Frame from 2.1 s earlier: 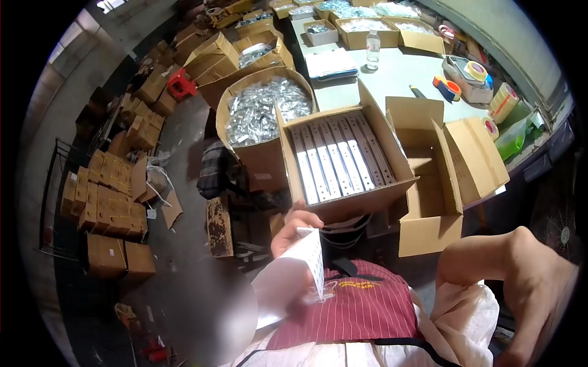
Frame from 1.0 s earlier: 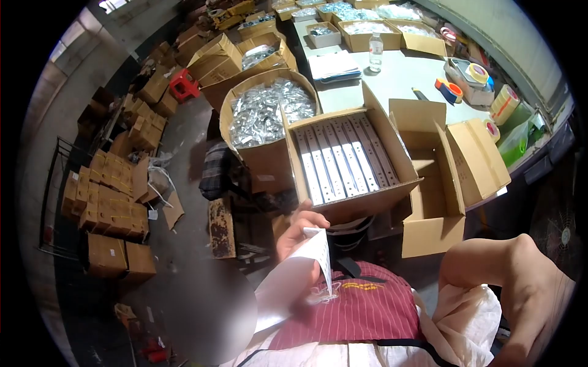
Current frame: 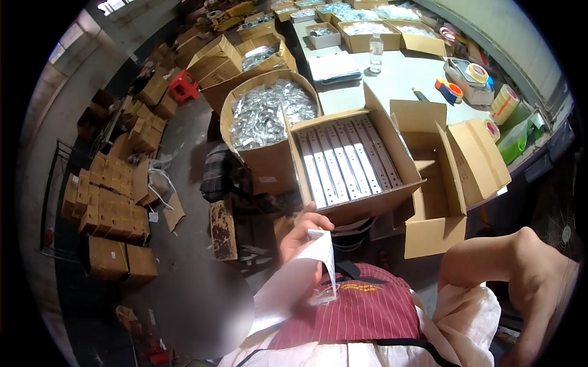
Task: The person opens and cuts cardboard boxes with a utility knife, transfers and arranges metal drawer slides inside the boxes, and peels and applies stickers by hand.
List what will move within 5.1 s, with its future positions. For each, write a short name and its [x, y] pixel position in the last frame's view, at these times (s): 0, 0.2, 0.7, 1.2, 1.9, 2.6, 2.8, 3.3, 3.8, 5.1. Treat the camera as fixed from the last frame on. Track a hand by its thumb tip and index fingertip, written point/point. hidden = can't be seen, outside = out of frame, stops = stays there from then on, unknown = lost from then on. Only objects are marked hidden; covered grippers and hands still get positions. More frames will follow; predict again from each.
white sticker sheet: [309, 262] [307, 261] [301, 259] [295, 260] [291, 263] [299, 264] [293, 263] [288, 261] [286, 259] [326, 249]
left hand: [321, 237]/[325, 239] [323, 236]/[326, 239] [318, 257]/[320, 240] [316, 239]/[317, 239] [307, 242]/[316, 240] [308, 243]/[318, 238] [310, 241]/[319, 238] [310, 241]/[318, 239] [312, 239]/[318, 239] [308, 232]/[321, 231]
right hand: outside outside outside outside outside outside outside outside outside [377, 162]/[374, 151]

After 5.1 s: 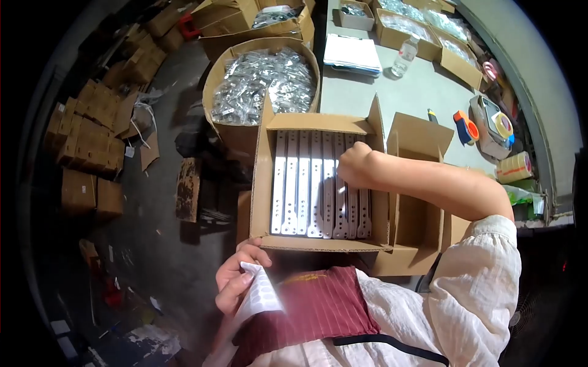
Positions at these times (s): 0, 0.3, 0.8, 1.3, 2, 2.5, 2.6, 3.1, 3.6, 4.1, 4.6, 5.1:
white sticker sheet: [257, 298] [261, 295] [295, 320] [300, 317] [283, 253] [221, 243] [222, 225] [208, 223] [126, 279] [150, 273] [204, 240] [207, 245]
cardboard box of drawer slides: [322, 183] [322, 183] [319, 188] [311, 195] [322, 179] [322, 181] [321, 179] [296, 185] [141, 211] [175, 228] [225, 203] [226, 197]
left hand: [243, 279]/[259, 274] [246, 276]/[260, 268] [290, 286]/[296, 281] [295, 278]/[299, 269] [253, 218]/[254, 204] [221, 162]/[234, 179] [244, 154]/[244, 180] [242, 187]/[237, 186] [144, 247]/[143, 248] [165, 250]/[162, 253] [218, 222]/[215, 223] [223, 222]/[216, 222]
right hand: [354, 192]/[356, 177] [352, 186]/[356, 169] [349, 163]/[346, 140] [371, 262]/[364, 235] [354, 195]/[347, 170] [389, 159]/[396, 117] [397, 159]/[406, 134] [386, 172]/[392, 179] [233, 235]/[248, 235] [220, 237]/[228, 239] [262, 222]/[267, 224] [245, 232]/[247, 214]

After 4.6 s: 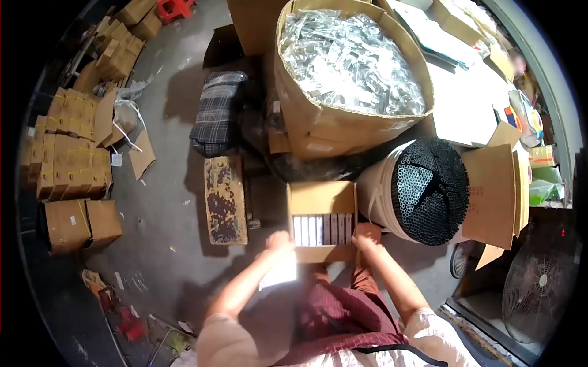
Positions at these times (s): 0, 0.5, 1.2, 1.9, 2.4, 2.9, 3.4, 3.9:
white sticker sheet: [279, 271] [289, 277] [307, 262] [350, 293] [502, 279] [524, 299] [475, 309] [472, 316]
cardboard box of drawer slides: [322, 223] [341, 217] [347, 207] [441, 251] [441, 251] [441, 251] hidden hidden
empty cardboard box: [493, 195] [493, 195] [493, 195] [493, 195] [487, 197] [518, 184] [465, 171] [448, 178]
left hand: [293, 243]/[286, 244] [303, 242]/[291, 244] [326, 237]/[318, 232] [317, 272]/[327, 280] [517, 237]/[504, 243] [544, 244]/[536, 245] [496, 240]/[480, 251] [492, 261]/[478, 268]
right hand: [355, 233]/[360, 233] [342, 250]/[343, 229] [349, 254]/[349, 243] [409, 274]/[405, 269] [521, 242]/[528, 224] [557, 229]/[557, 222] [523, 231]/[517, 216] [526, 223]/[520, 216]

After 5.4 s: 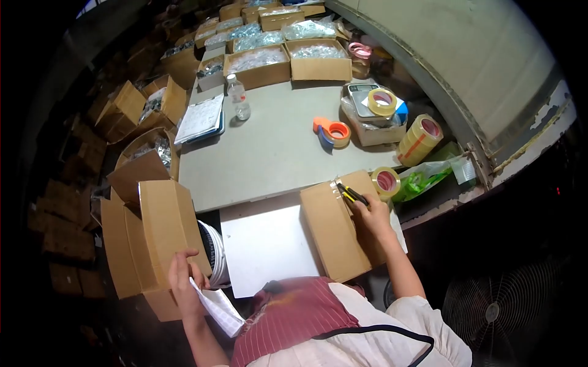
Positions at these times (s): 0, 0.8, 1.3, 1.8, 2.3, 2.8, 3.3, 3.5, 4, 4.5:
white sticker sheet: [219, 310] [220, 317] [247, 306] [248, 307] [245, 310] [237, 330] [245, 338] [247, 334] [255, 332] [262, 330]
yellow and black utility knife: [355, 196] [364, 236] [393, 292] [383, 292] [389, 292] [342, 175] [346, 165] [348, 152] [316, 155] [316, 155]
left hand: [176, 254]/[195, 253] [199, 260]/[210, 268] [249, 243]/[256, 250] [257, 246]/[262, 253] [248, 251]/[256, 257] [214, 276]/[225, 277] [213, 291]/[223, 293] [216, 289]/[224, 289] unknown
right hand: [357, 201]/[360, 199] [369, 243]/[372, 243] [393, 300]/[396, 299] [387, 298]/[383, 295] [388, 300]/[386, 297] [358, 175]/[344, 171] [360, 155]/[353, 159] [360, 145]/[354, 143] unknown

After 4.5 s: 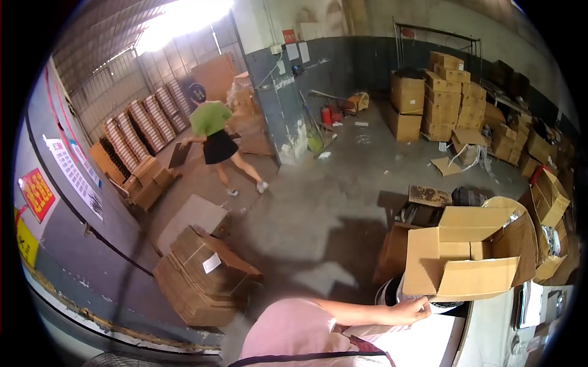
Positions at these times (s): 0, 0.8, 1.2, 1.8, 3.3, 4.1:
white sticker sheet: [377, 335] [378, 320] [363, 315] hidden [392, 308] [356, 318]
left hand: [429, 314]/[425, 312] [414, 300]/[410, 303] [419, 299]/[414, 303] outside [406, 331]/[405, 322] [398, 311]/[397, 310]
right hand: outside/[465, 365] [423, 343]/[436, 336] [408, 338]/[422, 329] outside outside outside

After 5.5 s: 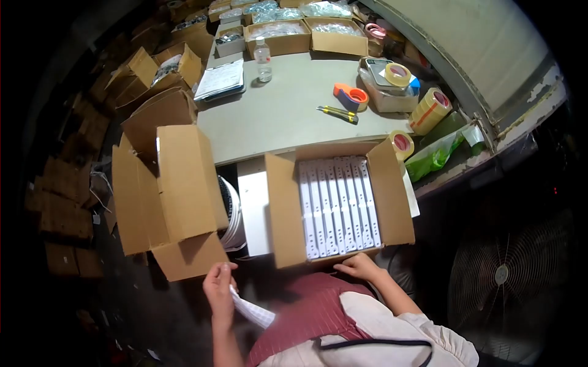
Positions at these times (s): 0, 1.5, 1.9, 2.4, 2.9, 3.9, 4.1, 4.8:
white sticker sheet: [252, 310] [204, 158] [204, 158] [262, 152] [268, 153] [264, 166] [270, 170] [272, 180]
cardboard box of drawer slides: [338, 206] [334, 179] stops
left hand: [226, 264]/[235, 268] [284, 261]/[268, 198] [191, 217]/[202, 194] [248, 111]/[260, 127] [272, 174]/[272, 164] [262, 178]/[263, 165] [265, 177]/[269, 168] [269, 188]/[271, 182]
right hand: [338, 268]/[346, 269] [321, 157]/[325, 151] [296, 172]/[302, 163] [281, 194]/[276, 163] [299, 180]/[291, 144] [294, 181]/[285, 165] [295, 184]/[287, 170] [291, 189]/[291, 182]

